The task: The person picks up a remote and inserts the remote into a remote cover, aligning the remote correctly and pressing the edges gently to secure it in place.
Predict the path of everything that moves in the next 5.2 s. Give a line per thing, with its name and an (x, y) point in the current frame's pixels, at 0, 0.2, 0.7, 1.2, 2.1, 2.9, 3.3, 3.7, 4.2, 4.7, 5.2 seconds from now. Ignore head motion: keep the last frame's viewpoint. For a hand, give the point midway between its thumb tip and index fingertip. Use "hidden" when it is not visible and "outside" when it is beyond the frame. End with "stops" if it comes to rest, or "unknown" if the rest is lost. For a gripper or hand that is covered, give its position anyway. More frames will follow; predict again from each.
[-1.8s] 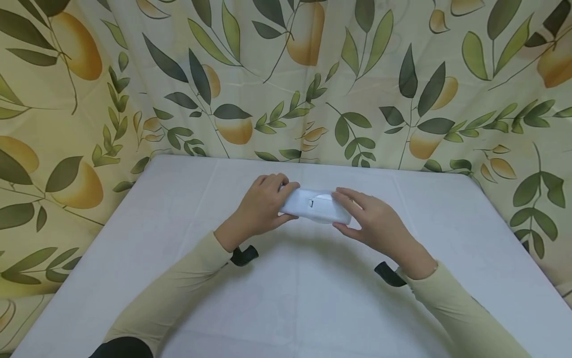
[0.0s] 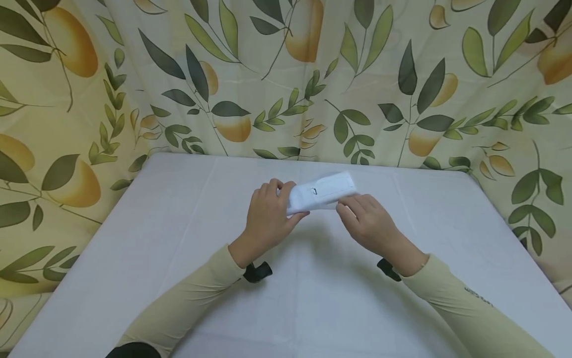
white remote control: (313, 195) (312, 196) (304, 202) (302, 171) (293, 181) (298, 158) (296, 148) (321, 183) (341, 180) (303, 167) (303, 148)
clear remote cover: (314, 197) (313, 197) (304, 202) (301, 172) (292, 182) (297, 159) (296, 150) (318, 184) (332, 190) (308, 173) (302, 148)
left hand: (310, 200) (308, 199) (301, 198) (317, 194) (323, 209) (314, 185) (312, 180) (325, 203) (325, 193) (316, 177) (319, 175)
right hand: (350, 207) (354, 210) (346, 204) (352, 185) (338, 197) (344, 179) (344, 177) (338, 178) (351, 171) (350, 173) (345, 177)

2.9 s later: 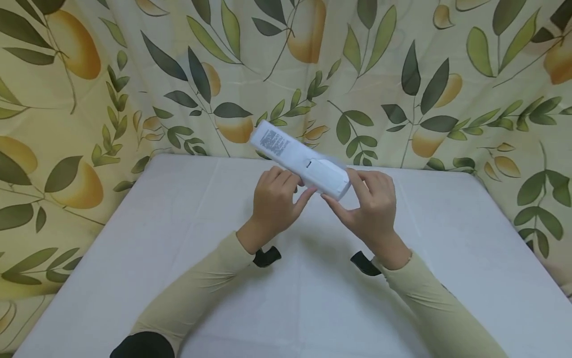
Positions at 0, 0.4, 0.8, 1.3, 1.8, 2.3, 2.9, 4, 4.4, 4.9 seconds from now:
white remote control: (300, 160) (299, 150) (324, 185) (344, 182) (306, 169) (305, 150) (306, 155) (308, 182) (308, 192) (308, 190)
clear remote cover: (299, 161) (298, 152) (321, 186) (335, 192) (310, 175) (304, 150) (305, 156) (308, 184) (308, 195) (310, 193)
left hand: (317, 187) (315, 182) (328, 206) (328, 195) (319, 179) (321, 177) (329, 185) (315, 180) (312, 190) (313, 191)
right hand: (347, 181) (347, 179) (341, 180) (354, 173) (353, 175) (348, 179) (346, 175) (343, 198) (348, 204) (355, 212)

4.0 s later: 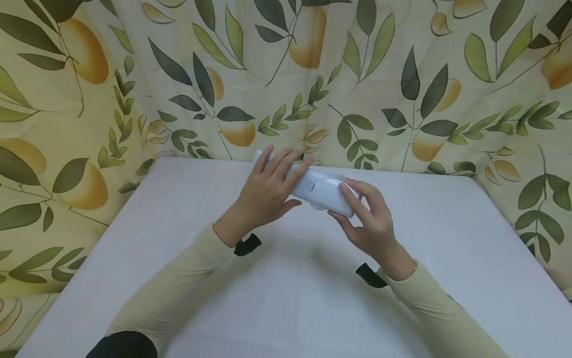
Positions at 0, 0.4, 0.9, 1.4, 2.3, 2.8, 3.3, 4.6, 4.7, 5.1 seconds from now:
white remote control: (308, 184) (308, 194) (309, 192) (304, 193) (302, 204) (297, 209) (308, 217) (295, 217) (297, 218) (297, 214)
clear remote cover: (308, 186) (308, 196) (310, 194) (307, 195) (304, 208) (300, 212) (309, 218) (297, 217) stops
left hand: (316, 182) (312, 192) (314, 193) (307, 196) (305, 206) (303, 211) (311, 218) (300, 217) stops
right hand: (343, 199) (347, 206) (355, 213) (352, 214) (358, 228) (356, 225) (366, 229) (360, 209) (356, 211) (351, 219)

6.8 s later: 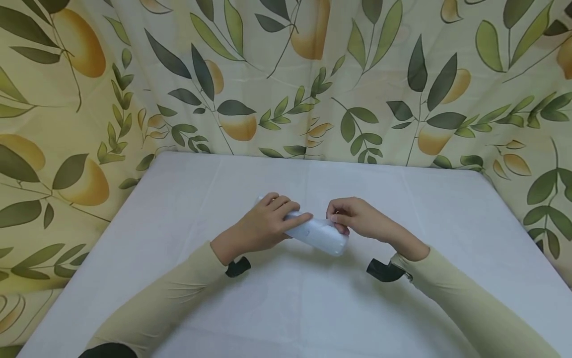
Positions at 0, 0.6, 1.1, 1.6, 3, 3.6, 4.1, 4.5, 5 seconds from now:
white remote control: (304, 228) (311, 244) (309, 238) (305, 230) (297, 248) (303, 246) (304, 221) stops
clear remote cover: (306, 228) (312, 244) (310, 238) (307, 230) (299, 249) (305, 247) (304, 221) stops
left hand: (312, 226) (317, 239) (312, 235) (312, 229) (302, 243) (308, 242) (309, 220) (313, 220) (314, 218)
right hand: (341, 221) (346, 247) (340, 232) (343, 228) (359, 271) (349, 249) (335, 232) (339, 210) (340, 211)

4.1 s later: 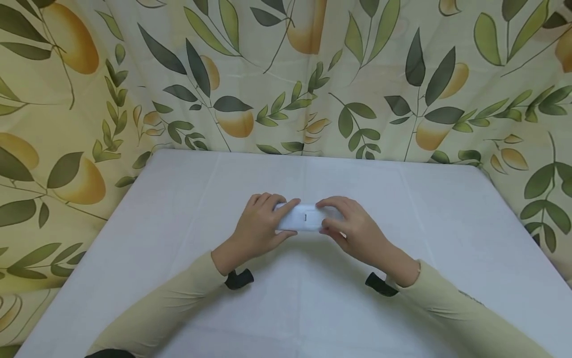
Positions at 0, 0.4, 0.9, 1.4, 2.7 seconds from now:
white remote control: (302, 218) (305, 217) (306, 217) (316, 202) (318, 192)
clear remote cover: (302, 218) (305, 217) (306, 217) (316, 202) (318, 192)
left hand: (307, 217) (311, 216) (312, 215) (303, 196) (290, 191)
right hand: (333, 228) (337, 207) (337, 207) (337, 203) (352, 193)

